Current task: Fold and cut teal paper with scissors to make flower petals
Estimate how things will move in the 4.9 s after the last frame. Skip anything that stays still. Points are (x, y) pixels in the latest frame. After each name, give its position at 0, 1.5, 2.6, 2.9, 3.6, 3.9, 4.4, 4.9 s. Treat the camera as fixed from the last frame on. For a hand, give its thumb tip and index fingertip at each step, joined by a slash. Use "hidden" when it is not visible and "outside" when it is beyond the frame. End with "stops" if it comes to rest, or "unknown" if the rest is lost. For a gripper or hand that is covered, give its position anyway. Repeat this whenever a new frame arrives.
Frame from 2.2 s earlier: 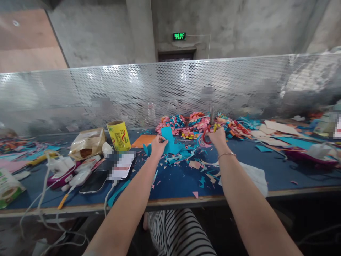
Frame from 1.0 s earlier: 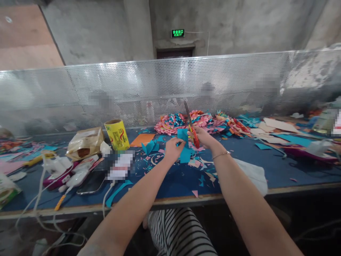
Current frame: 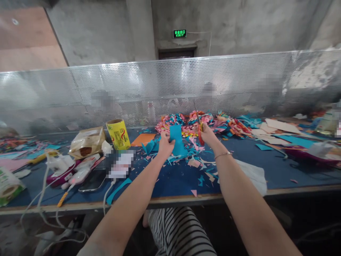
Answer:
red and yellow scissors: (200, 128) (188, 143) (185, 145) (185, 145) (185, 145) (186, 145) (186, 144) (186, 142)
long teal paper strip: (176, 139) (170, 131) (165, 131) (166, 132) (164, 132) (165, 132) (168, 134) (168, 135)
left hand: (174, 141)/(171, 136) (169, 134)/(169, 137) (169, 134)/(166, 135) (169, 134)/(166, 134) (166, 130)/(165, 136) (168, 131)/(166, 137) (170, 132)/(168, 139) (172, 133)/(171, 137)
right hand: (191, 129)/(197, 129) (181, 146)/(187, 146) (177, 140)/(180, 148) (176, 140)/(182, 148) (176, 141)/(182, 149) (176, 141)/(182, 149) (177, 140)/(183, 148) (177, 137)/(182, 143)

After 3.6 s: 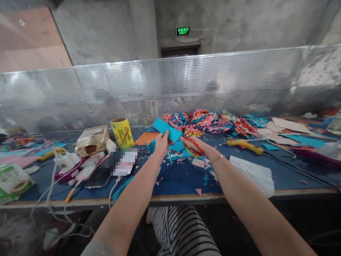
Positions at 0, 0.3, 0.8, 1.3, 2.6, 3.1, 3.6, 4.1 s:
left hand: (170, 128)/(169, 135) (171, 129)/(169, 136) (174, 130)/(171, 137) (176, 132)/(174, 135) unknown
right hand: (180, 139)/(185, 148) (180, 139)/(186, 148) (181, 139)/(186, 147) (181, 136)/(186, 142) (182, 143)/(187, 140) (181, 143)/(187, 142) (181, 144)/(187, 143) (181, 144)/(189, 147)

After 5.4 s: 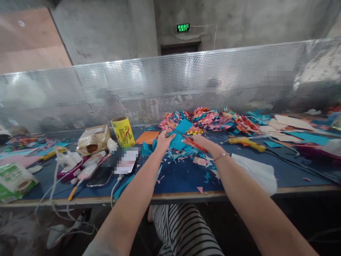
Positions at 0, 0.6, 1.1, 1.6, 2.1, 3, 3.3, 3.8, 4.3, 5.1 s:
red and yellow scissors: (189, 142) (193, 133) (186, 138) (186, 135) (188, 134) (188, 133) (189, 132) (193, 132) (194, 131) (187, 137)
long teal paper strip: (178, 133) (168, 137) (176, 142) hidden hidden hidden hidden hidden hidden hidden
folded teal paper piece: (155, 144) (155, 144) (155, 144) (162, 137) (168, 131) (177, 134) (178, 134) (178, 135) (166, 132) (163, 130)
left hand: (176, 134)/(173, 132) (166, 136)/(166, 132) (174, 136)/(171, 134) (157, 142)/(157, 137) (165, 132)/(163, 129) (179, 137)/(172, 138) (181, 138)/(174, 139) (181, 136)/(177, 132) (171, 135)/(169, 132) (170, 132)/(167, 132)
right hand: (181, 141)/(189, 147) (188, 132)/(194, 135) (181, 142)/(184, 140) (187, 139)/(187, 137) (178, 136)/(183, 135) (179, 134)/(184, 134) (180, 132)/(186, 133) (184, 132)/(192, 134) (189, 125)/(189, 133) (182, 133)/(184, 143)

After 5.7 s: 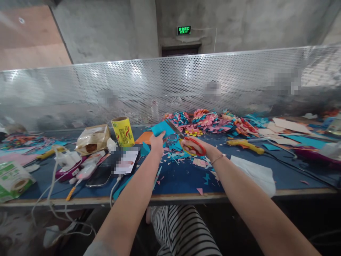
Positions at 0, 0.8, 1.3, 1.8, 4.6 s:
left hand: (167, 130)/(162, 130) (160, 128)/(157, 132) (163, 128)/(158, 133) (171, 129)/(165, 132) (170, 132)/(167, 132)
right hand: (182, 141)/(186, 148) (178, 146)/(183, 146) (178, 148)/(183, 146) (178, 143)/(179, 145) (176, 141)/(187, 147)

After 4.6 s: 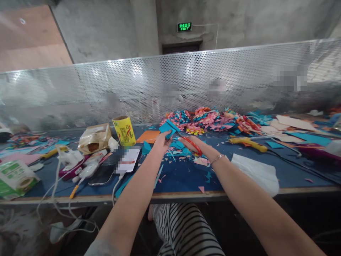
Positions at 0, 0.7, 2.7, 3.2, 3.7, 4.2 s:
red and yellow scissors: (186, 142) (187, 144) (188, 145) (186, 144) (192, 133) hidden
folded teal paper piece: (168, 129) (169, 132) (175, 138) (176, 137) (178, 139) (177, 141)
left hand: (171, 131)/(168, 131) (168, 127)/(163, 133) (172, 134)/(170, 135) (175, 133)/(173, 136) (172, 134)/(170, 134) (160, 138)/(158, 134)
right hand: (177, 140)/(187, 146) (177, 140)/(186, 148) (181, 142)/(186, 145) (185, 144)/(186, 139) (185, 136)/(191, 134) unknown

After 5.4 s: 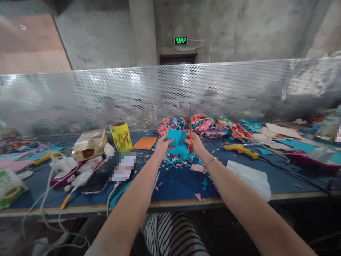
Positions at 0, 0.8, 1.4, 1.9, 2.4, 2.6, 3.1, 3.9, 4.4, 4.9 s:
red and yellow scissors: (190, 137) (189, 145) (185, 147) (186, 148) (185, 148) (186, 148) stops
folded teal paper piece: (177, 139) (162, 130) (165, 130) (166, 131) (163, 134) (165, 135) (168, 134) stops
left hand: (175, 137)/(172, 137) (161, 133)/(159, 133) (165, 134)/(164, 132) (167, 134)/(165, 134) (166, 135)/(164, 136) (168, 136)/(165, 136) (172, 135)/(168, 137) (164, 131)/(165, 131) (165, 134)/(164, 134) (168, 133)/(166, 134)
right hand: (182, 138)/(188, 137) (180, 143)/(186, 144) (177, 147)/(183, 150) (175, 147)/(182, 150) (175, 148)/(187, 151) (176, 146)/(184, 152) (180, 141)/(184, 153) (179, 140)/(185, 154) (183, 139)/(186, 154) (185, 135)/(185, 152)

